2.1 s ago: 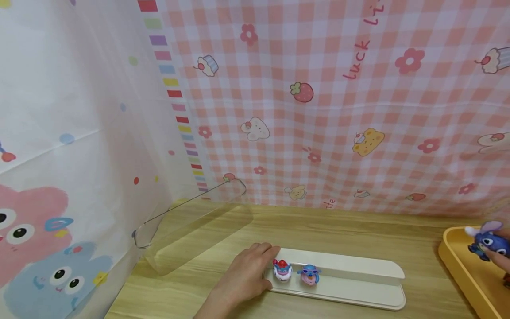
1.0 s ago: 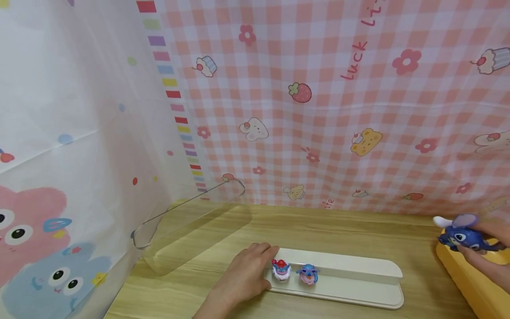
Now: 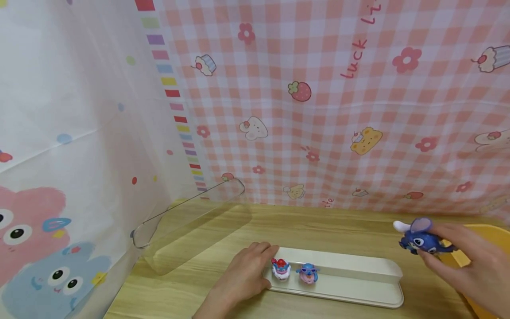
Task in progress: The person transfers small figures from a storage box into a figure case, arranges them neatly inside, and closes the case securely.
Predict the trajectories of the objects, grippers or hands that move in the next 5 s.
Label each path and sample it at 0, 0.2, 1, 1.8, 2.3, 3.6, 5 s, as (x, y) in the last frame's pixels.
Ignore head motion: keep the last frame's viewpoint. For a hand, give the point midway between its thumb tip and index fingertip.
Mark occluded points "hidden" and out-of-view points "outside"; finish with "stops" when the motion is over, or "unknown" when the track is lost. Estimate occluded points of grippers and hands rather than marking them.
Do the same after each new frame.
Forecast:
dark blue big-eared Stitch figure: (422, 241) (412, 243) (380, 252) (357, 264) (350, 272) (340, 280) (342, 279)
right hand: (414, 237) (406, 242) (369, 251) (352, 263) (344, 271) (335, 280) (336, 279)

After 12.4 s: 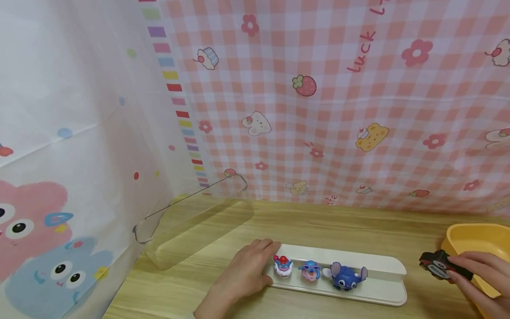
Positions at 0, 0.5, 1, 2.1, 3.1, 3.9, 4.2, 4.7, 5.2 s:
dark brown blocky figure: (441, 265) (417, 272) (401, 276) (389, 278) stops
right hand: (443, 262) (418, 273) (402, 277) (386, 277) (382, 274) (381, 273) (374, 273) (390, 268) (402, 274)

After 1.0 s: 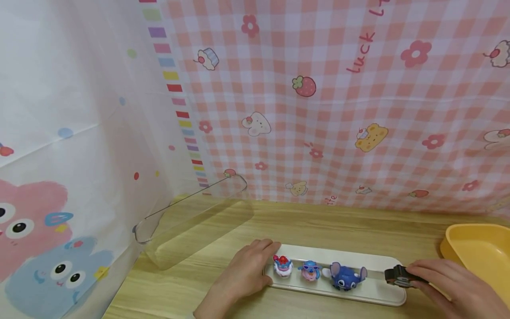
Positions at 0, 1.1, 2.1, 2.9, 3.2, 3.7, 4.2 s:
dark brown blocky figure: (401, 276) (388, 278) stops
right hand: (402, 277) (385, 277) (381, 274) (380, 273) (374, 273) (389, 268) (401, 274)

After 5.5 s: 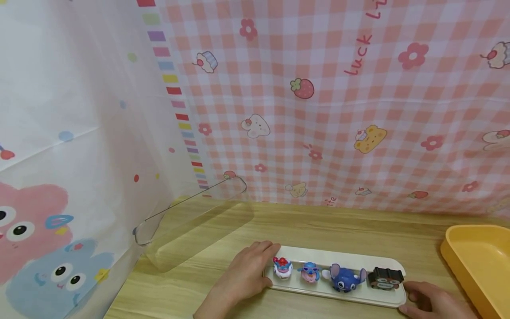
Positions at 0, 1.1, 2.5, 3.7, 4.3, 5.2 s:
left hand: (274, 260) (274, 260) (206, 219) (181, 219) (181, 220) (185, 220)

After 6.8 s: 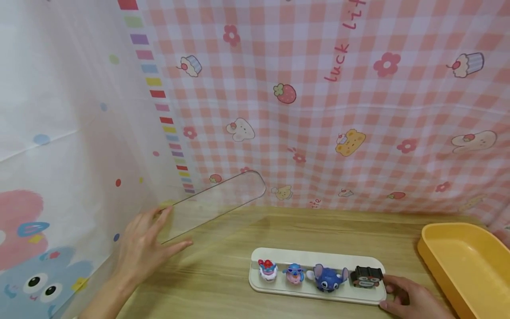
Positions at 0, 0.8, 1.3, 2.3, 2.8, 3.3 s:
clear plastic case cover: (204, 220) (223, 214) (242, 210) (279, 207) (304, 210) (320, 220)
left hand: (184, 221) (198, 218) (214, 212) (240, 212) (257, 215) (271, 220)

